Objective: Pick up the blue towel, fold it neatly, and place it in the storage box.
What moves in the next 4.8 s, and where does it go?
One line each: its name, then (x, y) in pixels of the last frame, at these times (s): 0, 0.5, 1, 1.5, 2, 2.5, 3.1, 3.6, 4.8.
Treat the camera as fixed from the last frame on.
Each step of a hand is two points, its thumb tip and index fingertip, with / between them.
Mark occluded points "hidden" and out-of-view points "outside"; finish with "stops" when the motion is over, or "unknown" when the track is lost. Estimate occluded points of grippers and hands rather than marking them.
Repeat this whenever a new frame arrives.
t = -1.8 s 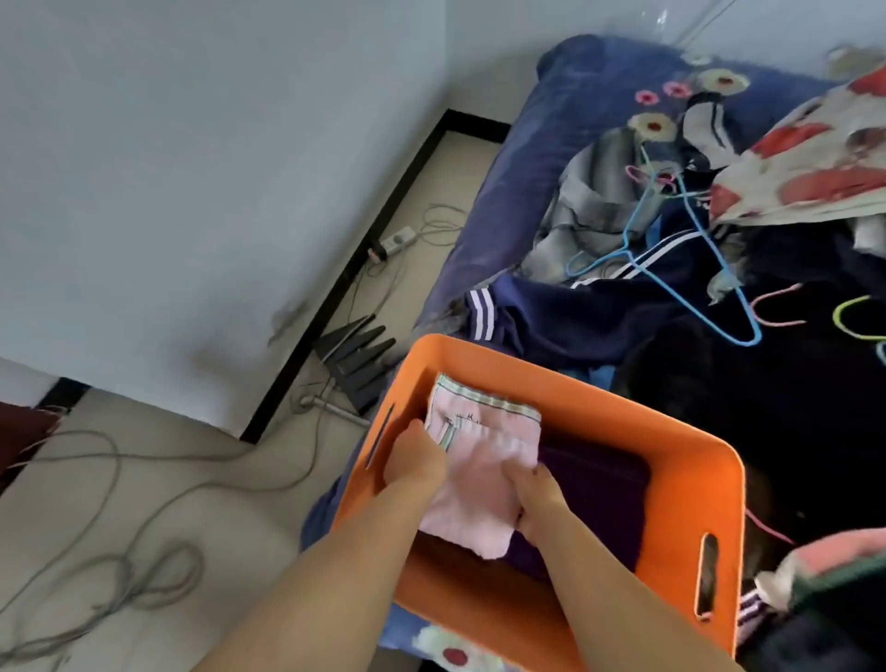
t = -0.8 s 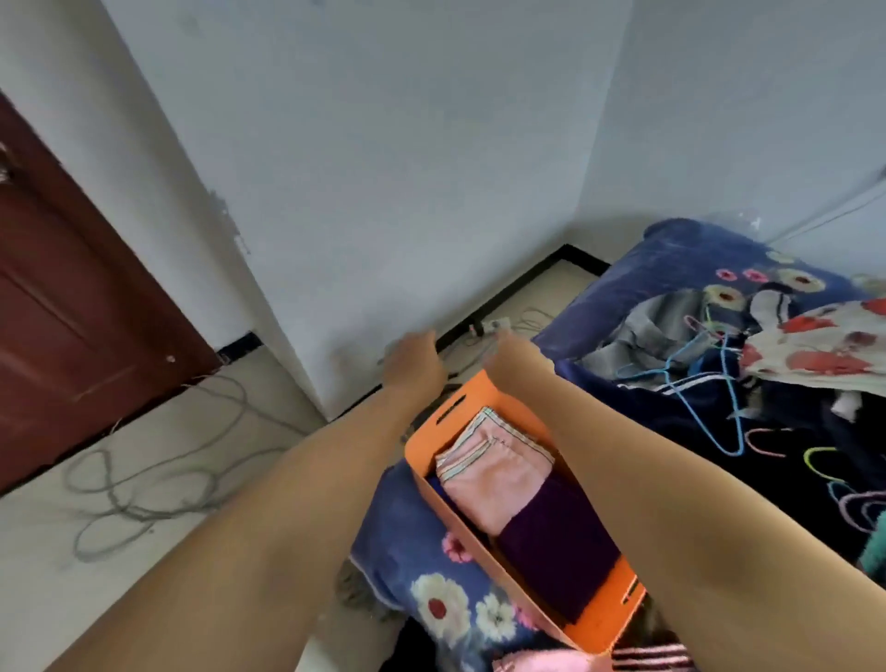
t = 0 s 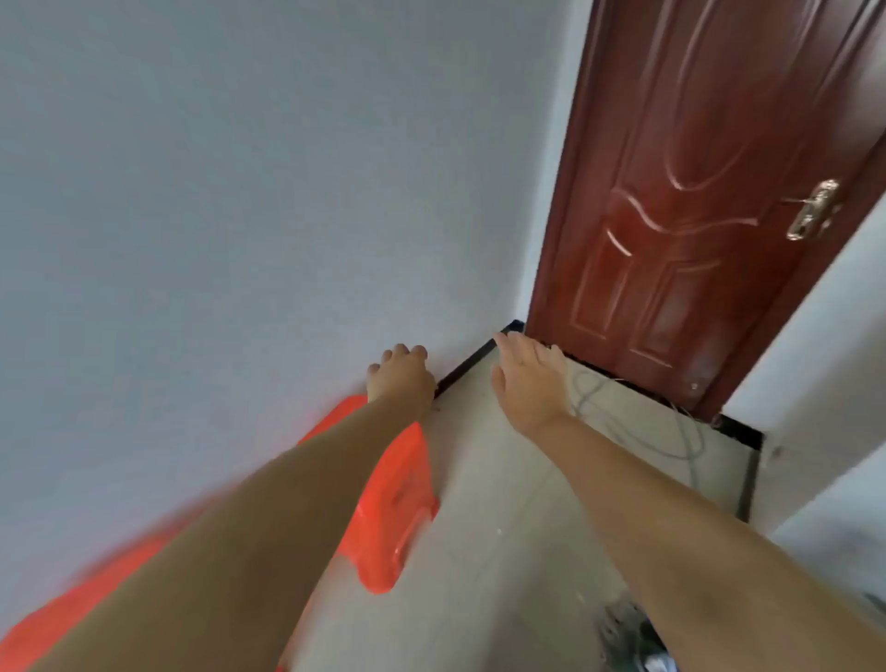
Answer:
left hand: (420, 370)/(420, 350) outside unknown
right hand: (499, 367)/(500, 348) outside unknown

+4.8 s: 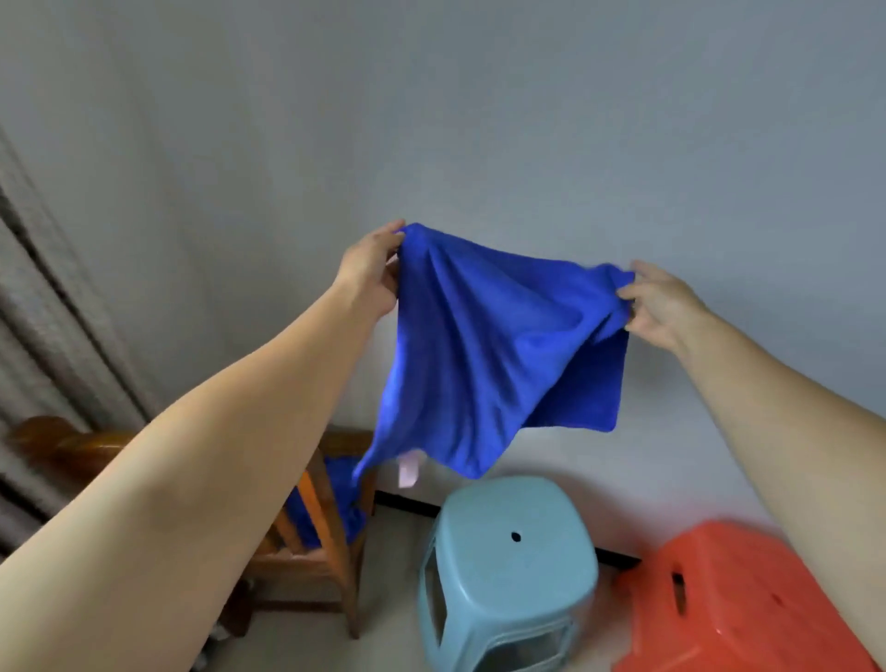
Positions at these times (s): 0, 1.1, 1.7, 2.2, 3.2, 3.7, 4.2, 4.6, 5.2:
blue towel: (487, 346) (524, 449) (548, 426) (553, 403) (530, 535) (518, 589) (517, 600) (516, 556) (478, 543)
left hand: (404, 239)/(408, 224) (445, 381)/(455, 370) (467, 373)/(482, 365) (467, 351)/(471, 352) (447, 532)/(452, 529) (454, 512)/(458, 512) (457, 547)/(445, 561) (456, 511)/(452, 518) (439, 519)/(447, 528)
right hand: (614, 300)/(614, 263) (654, 438)/(639, 427) (679, 396)/(663, 386) (659, 363)/(655, 368) (643, 540)/(636, 534) (603, 547)/(600, 548) (580, 569)/(582, 567) (582, 529)/(586, 532) (490, 500)/(496, 496)

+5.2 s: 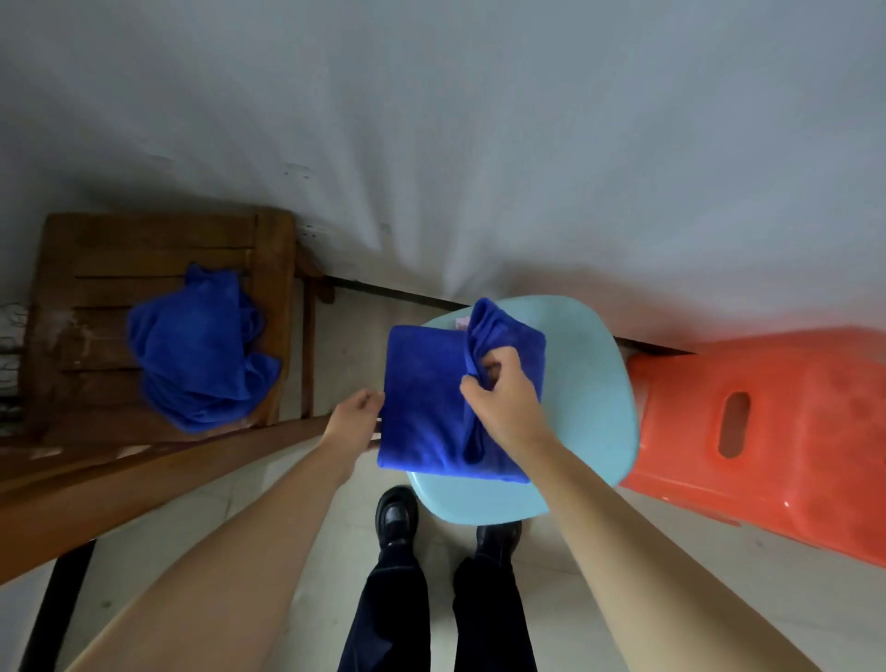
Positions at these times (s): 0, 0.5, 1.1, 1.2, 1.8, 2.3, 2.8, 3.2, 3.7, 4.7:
blue towel: (454, 398) (450, 394) (463, 405) (476, 397) (818, 524) outside hidden hidden hidden outside
left hand: (381, 392)/(396, 403) (384, 368)/(398, 387) (457, 362)/(464, 352) (490, 355)/(502, 346) outside/(884, 456) unknown
right hand: (467, 376)/(480, 368) (428, 384)/(421, 372) (507, 394)/(492, 405) (520, 394)/(496, 409) outside unknown

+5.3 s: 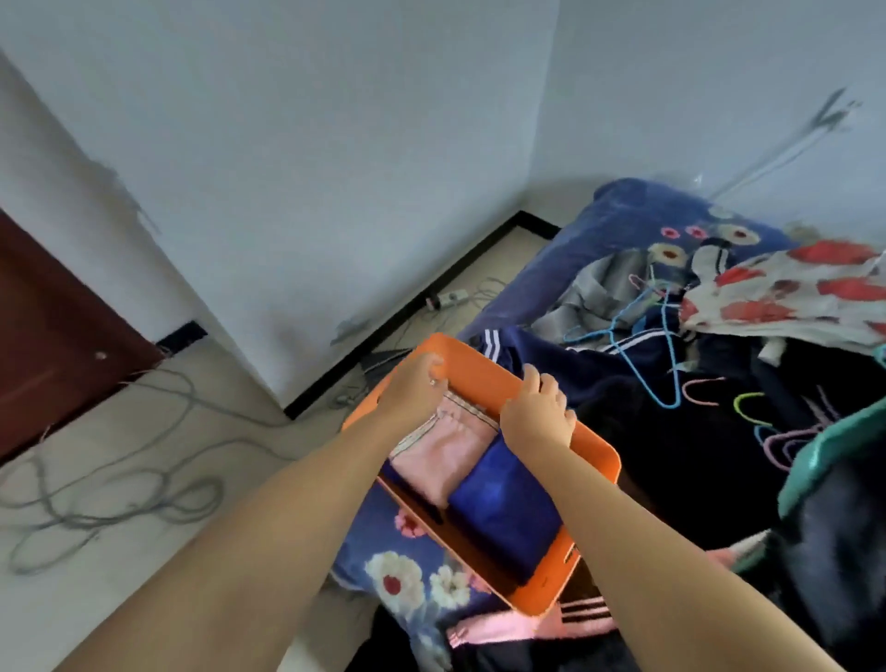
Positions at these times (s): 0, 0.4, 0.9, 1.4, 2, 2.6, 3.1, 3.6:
left hand: (440, 379)/(441, 362) (226, 468)/(222, 440) unknown
right hand: (517, 401)/(529, 365) (327, 438)/(314, 374) unknown

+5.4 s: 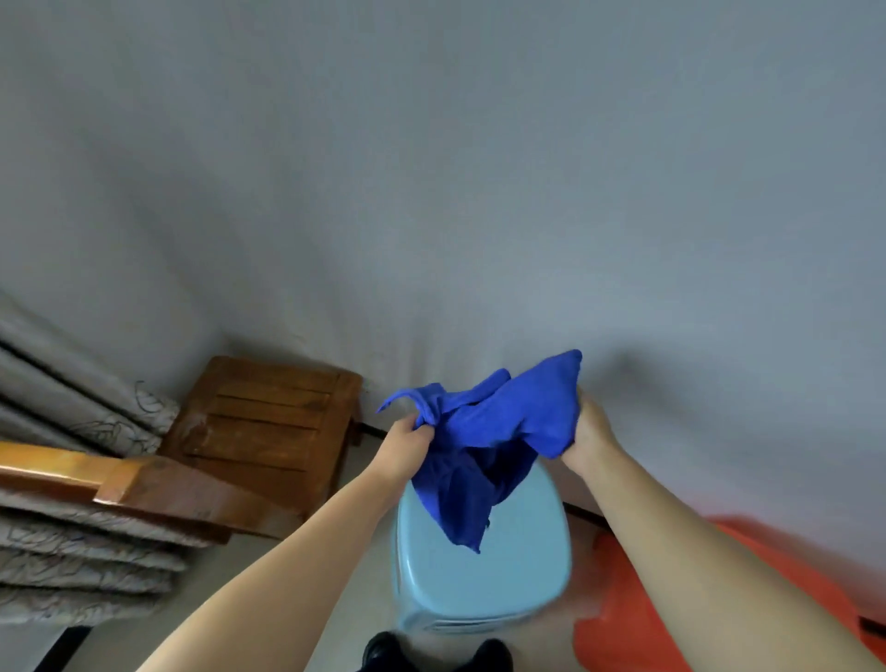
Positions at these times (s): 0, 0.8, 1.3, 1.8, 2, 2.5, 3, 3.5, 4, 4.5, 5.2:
blue towel: (485, 441) (530, 435) (520, 417) (542, 416) (544, 393) (512, 409) (480, 393) (476, 381) (498, 374) (471, 380) (493, 397)
left hand: (429, 436)/(452, 428) (560, 326)/(560, 341) (450, 391)/(477, 409) (506, 407)/(508, 408) (502, 415)/(503, 408) (436, 308)/(447, 325) (367, 298)/(376, 291) (327, 292)/(342, 308) (346, 294)/(350, 291) (330, 269)/(337, 261) (371, 375)/(372, 380)
right hand: (552, 393)/(541, 391) (541, 446)/(533, 452) (540, 365)/(535, 368) (548, 373)/(556, 370) (522, 327)/(543, 328) (614, 320)/(609, 328) (590, 326)/(569, 323) (600, 339)/(586, 338) (652, 297)/(648, 302) (613, 357)/(602, 348) (638, 310)/(642, 305)

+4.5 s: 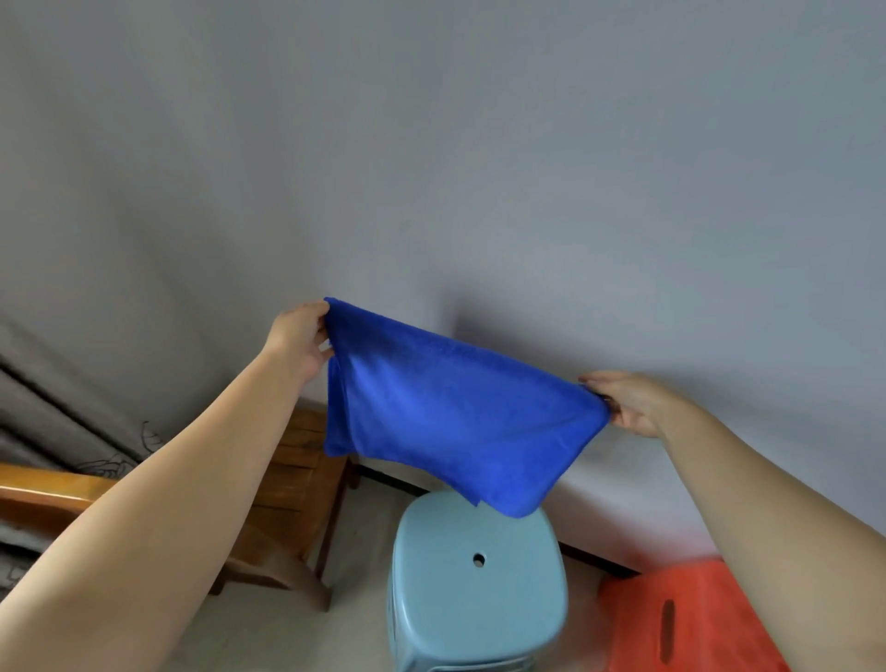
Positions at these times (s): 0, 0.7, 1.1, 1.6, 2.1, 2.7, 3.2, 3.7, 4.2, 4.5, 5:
blue towel: (457, 410) (477, 425) (488, 430) (404, 432) (361, 414) (423, 362) (414, 393) (433, 408) (453, 388) (495, 416) (505, 417)
left hand: (329, 311)/(335, 304) (364, 406)/(365, 410) (345, 405)/(351, 411) (349, 357)/(368, 355) (359, 255)/(385, 247) (426, 288)/(449, 266) (398, 258)/(429, 235) (296, 313)/(314, 294) (316, 310)/(330, 291) (341, 362)/(352, 367) (372, 348)/(384, 346)
right hand: (586, 386)/(576, 378) (603, 342)/(605, 338) (604, 337)/(600, 326) (591, 373)/(578, 359) (397, 506)/(397, 470) (416, 342)/(433, 350) (452, 428)/(445, 429) (554, 382)/(550, 393) (595, 345)/(589, 349) (634, 336)/(629, 337) (634, 345)/(630, 346)

